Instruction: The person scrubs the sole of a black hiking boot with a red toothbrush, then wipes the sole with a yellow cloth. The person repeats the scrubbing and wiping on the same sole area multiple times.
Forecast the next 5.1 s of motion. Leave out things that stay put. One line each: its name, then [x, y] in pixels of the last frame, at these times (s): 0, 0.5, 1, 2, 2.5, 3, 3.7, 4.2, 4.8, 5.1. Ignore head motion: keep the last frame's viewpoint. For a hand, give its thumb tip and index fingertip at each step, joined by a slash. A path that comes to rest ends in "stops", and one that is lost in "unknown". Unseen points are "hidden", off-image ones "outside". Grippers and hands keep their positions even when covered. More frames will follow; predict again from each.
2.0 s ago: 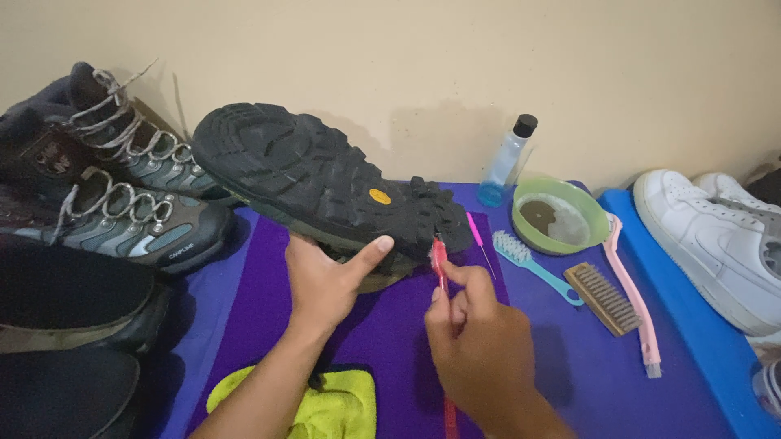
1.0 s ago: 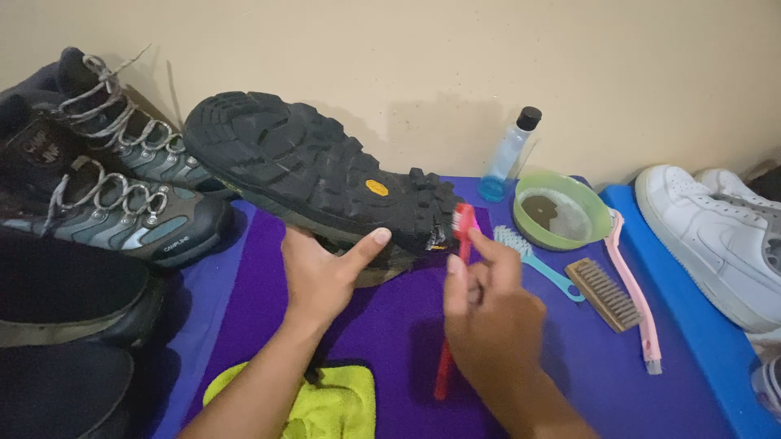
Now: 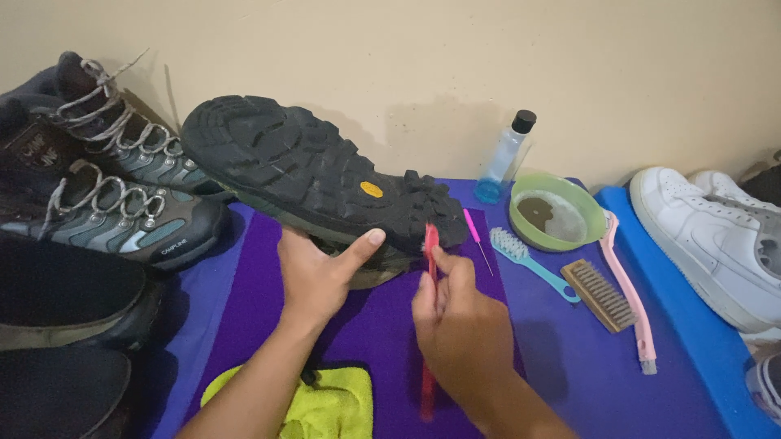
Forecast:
red toothbrush: [431, 315] [439, 325] [441, 324] [432, 306] [433, 320] [438, 324] [432, 300] [434, 315] [434, 330] [428, 311]
right hand: [425, 283]/[437, 256] [432, 293]/[437, 271] [442, 287]/[455, 262] [429, 272]/[437, 245] [430, 288]/[437, 261] [433, 297]/[443, 267] [432, 266]/[443, 238] [429, 283]/[439, 255] [428, 303]/[434, 278] [426, 280]/[436, 251]

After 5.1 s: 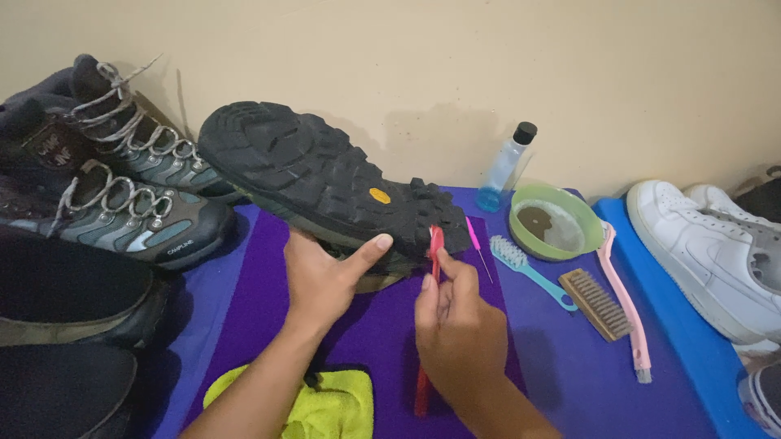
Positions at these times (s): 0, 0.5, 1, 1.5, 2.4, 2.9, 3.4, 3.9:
black-soled hiking boot: [336, 189] [338, 188] [334, 189] [334, 189] [350, 181] [350, 216] [350, 229] [343, 215]
red toothbrush: [431, 315] [440, 324] [428, 350] [472, 330] [483, 358] [483, 358] [483, 358] hidden
yellow and grey cloth: [307, 405] [307, 405] [307, 405] [307, 405] [328, 417] [404, 395] [468, 376] [423, 312]
left hand: [385, 237]/[346, 201] [388, 238]/[347, 201] [380, 233]/[336, 196] [377, 232]/[330, 193] [388, 204]/[343, 176] [389, 193]/[330, 189] [365, 220]/[329, 203] [378, 234]/[335, 213]
right hand: [428, 284]/[439, 256] [434, 292]/[441, 266] [417, 315]/[415, 297] [450, 323]/[462, 330] [419, 384]/[404, 388] unknown

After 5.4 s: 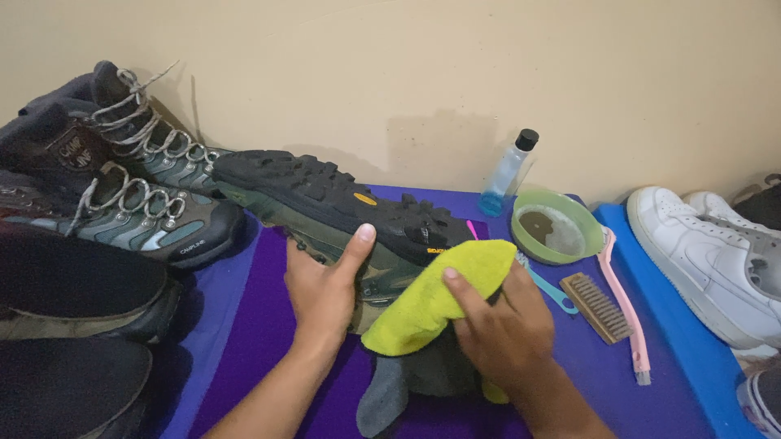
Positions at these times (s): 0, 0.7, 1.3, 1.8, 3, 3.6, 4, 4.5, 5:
black-soled hiking boot: [345, 226] [350, 222] [356, 221] [357, 221] [357, 222] stops
yellow and grey cloth: [436, 320] [438, 317] [435, 324] [437, 327] [454, 314] [456, 319] [496, 323] [459, 321] [458, 334]
left hand: [366, 232]/[329, 211] [389, 253]/[341, 227] [397, 254]/[348, 221] [403, 258]/[352, 222] [400, 258]/[350, 223] [414, 262]/[356, 226] [404, 265]/[352, 225] stops
right hand: [467, 307]/[452, 272] [458, 293]/[498, 222] [470, 277]/[442, 262] [447, 295]/[427, 293] [463, 289]/[483, 244] [474, 290]/[486, 264] [527, 278]/[529, 258] [471, 293]/[472, 260] [497, 316]/[474, 314]

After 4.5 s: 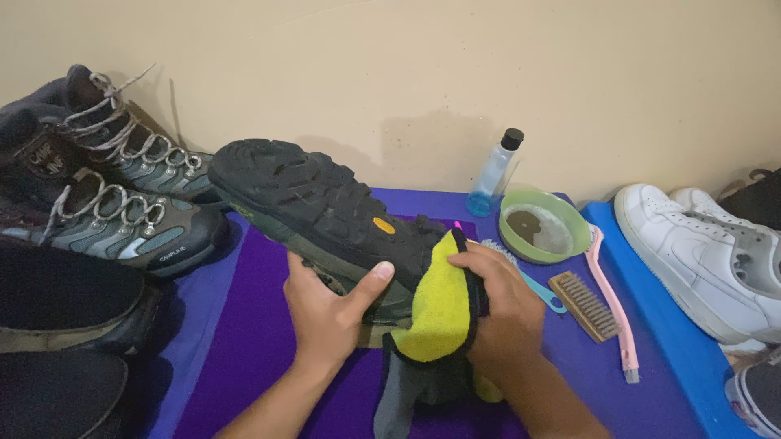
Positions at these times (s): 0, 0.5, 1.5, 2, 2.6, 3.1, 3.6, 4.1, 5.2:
black-soled hiking boot: [339, 227] [343, 225] [301, 219] [303, 217] [316, 213] [316, 214] [317, 210] [324, 191] [356, 193]
red toothbrush: hidden hidden [451, 337] [451, 337] [451, 337] [459, 344] [465, 342] [498, 254] [477, 246]
yellow and grey cloth: [439, 323] [436, 336] [436, 378] [467, 391] [468, 432] [458, 414] stops
left hand: [383, 266]/[331, 226] [383, 270]/[332, 228] [356, 280]/[336, 242] [360, 277]/[335, 236] [371, 272]/[344, 228] [378, 276]/[354, 237] [375, 272]/[351, 236] [348, 258]/[296, 189] [367, 252]/[314, 179]
right hand: [455, 294]/[455, 260] [480, 316]/[457, 315] [451, 381]/[463, 362] [510, 408]/[496, 380] [484, 438]/[471, 420] [473, 356]/[485, 346] [482, 351]/[485, 345] [483, 261]/[475, 261] [489, 261]/[495, 214]

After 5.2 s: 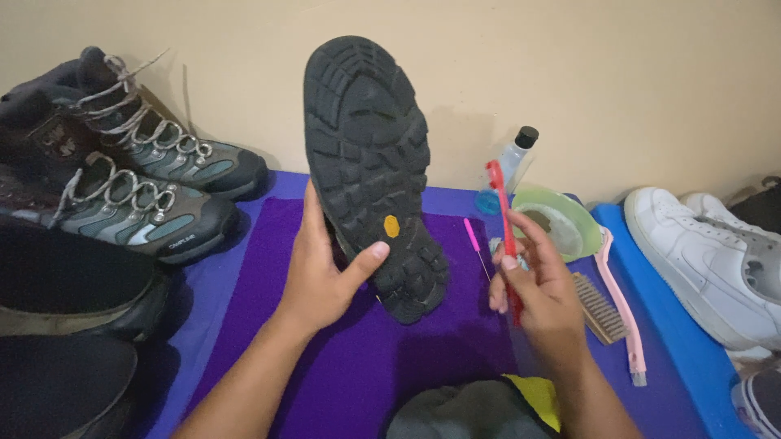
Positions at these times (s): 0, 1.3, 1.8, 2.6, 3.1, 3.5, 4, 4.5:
red toothbrush: [508, 238] [530, 270] [483, 294] [493, 297] [490, 300] [492, 304] [498, 296] [494, 298]
left hand: [384, 243]/[332, 168] [352, 224]/[343, 181] [352, 222]/[339, 179] [363, 227]/[346, 179] stops
right hand: [504, 256]/[511, 210] [509, 283]/[500, 281] [458, 312]/[454, 309] [463, 310]/[461, 314] [461, 311]/[459, 311] [456, 310]/[457, 309] [467, 305]/[465, 300] [458, 307]/[457, 311]

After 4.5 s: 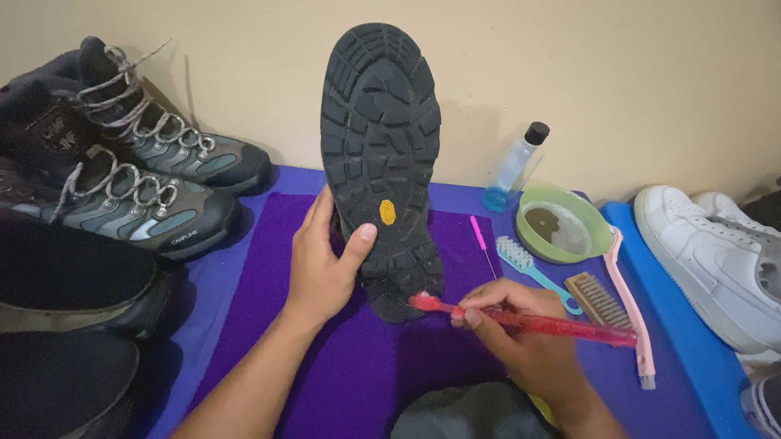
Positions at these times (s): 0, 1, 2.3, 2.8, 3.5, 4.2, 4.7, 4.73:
black-soled hiking boot: [383, 176] [373, 173] [368, 170] stops
red toothbrush: [522, 321] [521, 345] [527, 320] [506, 331] [512, 329] [535, 295] [518, 298] [518, 299]
right hand: [467, 310]/[465, 314] [471, 330]/[458, 329] [481, 309]/[465, 310] [465, 317]/[451, 313] [467, 319]/[452, 316] [527, 284]/[519, 283] [539, 293]/[505, 294] [537, 293]/[508, 295]

